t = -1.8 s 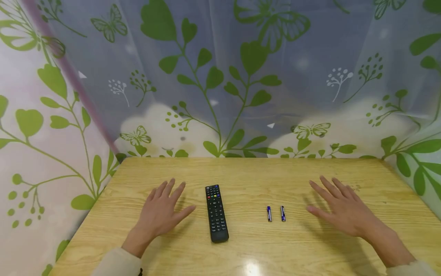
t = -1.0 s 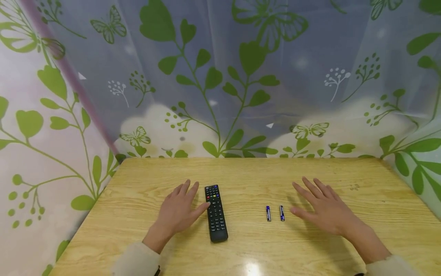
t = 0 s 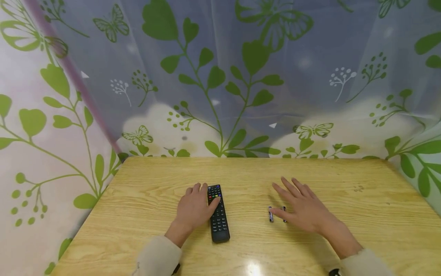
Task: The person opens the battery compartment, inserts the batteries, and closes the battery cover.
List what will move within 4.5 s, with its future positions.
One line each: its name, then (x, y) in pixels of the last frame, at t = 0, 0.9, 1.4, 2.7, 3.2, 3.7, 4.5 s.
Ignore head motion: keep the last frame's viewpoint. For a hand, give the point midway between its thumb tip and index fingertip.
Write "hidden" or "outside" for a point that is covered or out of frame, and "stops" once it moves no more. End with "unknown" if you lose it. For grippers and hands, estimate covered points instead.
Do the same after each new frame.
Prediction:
black remote control: (218, 213) (218, 214) (218, 214) (215, 214) (211, 207) (217, 196) (220, 192)
left hand: (213, 188) (215, 191) (216, 192) (218, 193) (215, 190) (220, 174) (220, 169)
right hand: (270, 193) (251, 195) unknown

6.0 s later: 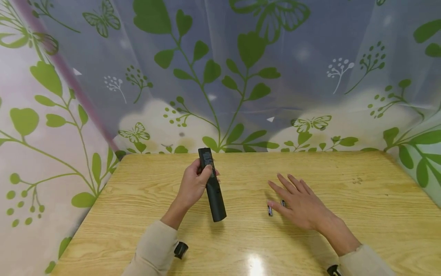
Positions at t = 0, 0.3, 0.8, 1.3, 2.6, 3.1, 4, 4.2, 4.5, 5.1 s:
black battery cover: (217, 208) (219, 206) (219, 206) (219, 205) (224, 207) (224, 204) (230, 204) stops

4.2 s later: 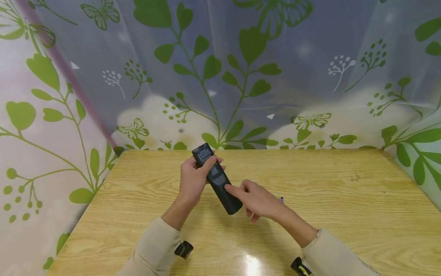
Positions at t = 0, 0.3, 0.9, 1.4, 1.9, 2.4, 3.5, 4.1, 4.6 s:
left hand: (216, 154) (217, 156) (219, 156) (224, 158) (226, 162) (226, 161) (218, 159) (215, 159) (214, 158)

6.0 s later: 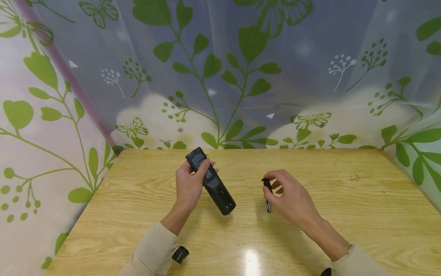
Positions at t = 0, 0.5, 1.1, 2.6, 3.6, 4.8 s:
black battery cover: (267, 186) (311, 192) (321, 203) (323, 205) hidden (323, 206)
right hand: (262, 181) (301, 186) (311, 194) (310, 194) (276, 186) (263, 199)

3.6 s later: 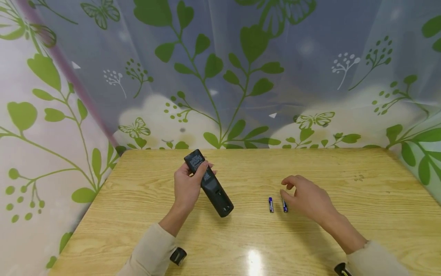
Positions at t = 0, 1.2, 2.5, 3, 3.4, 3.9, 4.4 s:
blue and silver battery: (271, 205) (270, 200) (270, 201) (263, 191) (245, 194) (230, 197) (224, 198)
right hand: (278, 187) (266, 199) (267, 199) (258, 190) (242, 190) (228, 194) (222, 195)

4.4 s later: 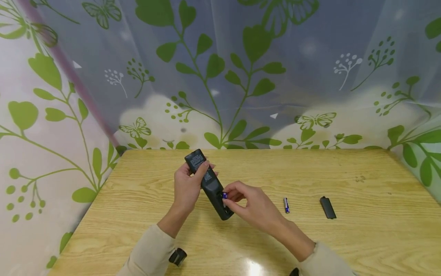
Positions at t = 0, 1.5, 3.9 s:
black remote control: (210, 185) (211, 184) (194, 177)
left hand: (209, 161) (211, 161) (190, 154)
right hand: (223, 195) (222, 193) outside

